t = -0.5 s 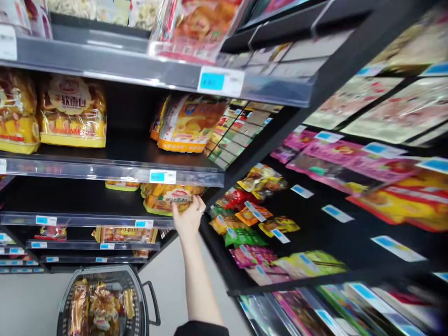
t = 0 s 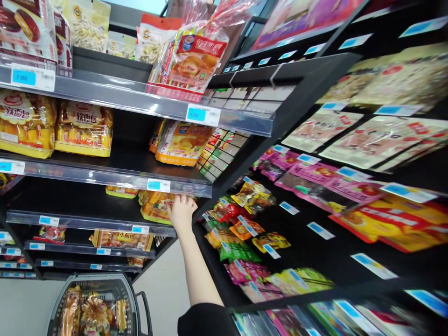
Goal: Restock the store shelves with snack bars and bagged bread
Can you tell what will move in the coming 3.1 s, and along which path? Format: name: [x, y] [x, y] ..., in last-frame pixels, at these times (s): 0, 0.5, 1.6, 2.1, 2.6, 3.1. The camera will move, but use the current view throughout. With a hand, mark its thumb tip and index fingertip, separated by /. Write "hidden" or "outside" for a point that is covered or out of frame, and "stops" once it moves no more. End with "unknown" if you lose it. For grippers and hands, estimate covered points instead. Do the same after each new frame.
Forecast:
green-trimmed bag of soft French bread: [160, 205] [158, 214] [84, 324] [114, 335] outside [83, 333]
right hand: [169, 200]/[174, 197] [169, 222]/[162, 222] outside/[124, 298] unknown

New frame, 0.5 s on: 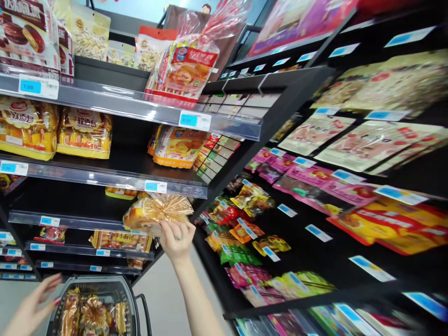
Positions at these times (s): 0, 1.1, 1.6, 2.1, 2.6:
green-trimmed bag of soft French bread: [155, 214] [84, 314] [111, 323] [80, 334] [83, 323]
right hand: [166, 222]/[159, 221] outside/[122, 293] unknown

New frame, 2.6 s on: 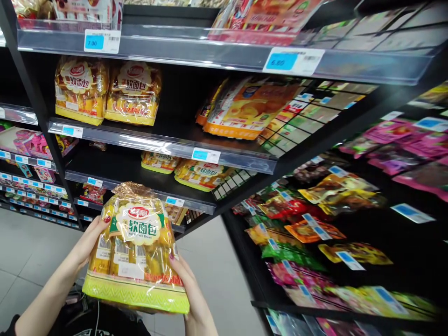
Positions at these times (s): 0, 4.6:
green-trimmed bag of soft French bread: [137, 250] [132, 269]
left hand: [109, 218]/[112, 218] [125, 291]/[123, 280]

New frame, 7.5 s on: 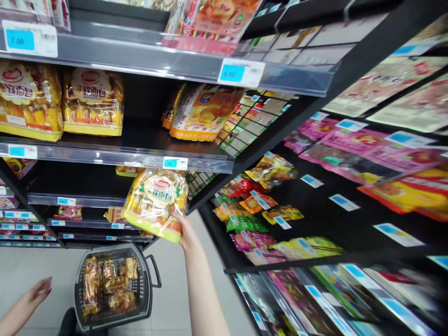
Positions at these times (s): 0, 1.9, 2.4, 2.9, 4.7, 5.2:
green-trimmed bag of soft French bread: [157, 202] [82, 276] [89, 256] [94, 241] [113, 264] [113, 264]
green-trimmed bag of soft French bread: [128, 171] [128, 171] [128, 171] [128, 171] [137, 173] [129, 176]
right hand: [169, 210]/[168, 205] [135, 303]/[133, 259] unknown

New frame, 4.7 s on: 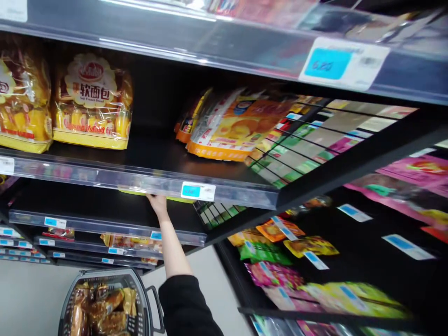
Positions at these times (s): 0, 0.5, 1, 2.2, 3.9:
green-trimmed bag of soft French bread: [140, 192] [129, 196] [73, 282] hidden outside
right hand: [147, 188]/[150, 188] [134, 195]/[142, 190] [117, 284]/[124, 260] outside unknown

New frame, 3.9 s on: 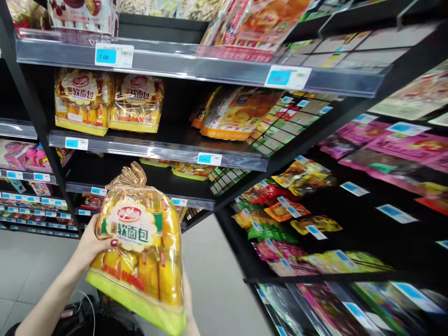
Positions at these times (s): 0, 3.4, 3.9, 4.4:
green-trimmed bag of soft French bread: [139, 250] [140, 265] stops
green-trimmed bag of soft French bread: [192, 171] [195, 175] [186, 187] [168, 212]

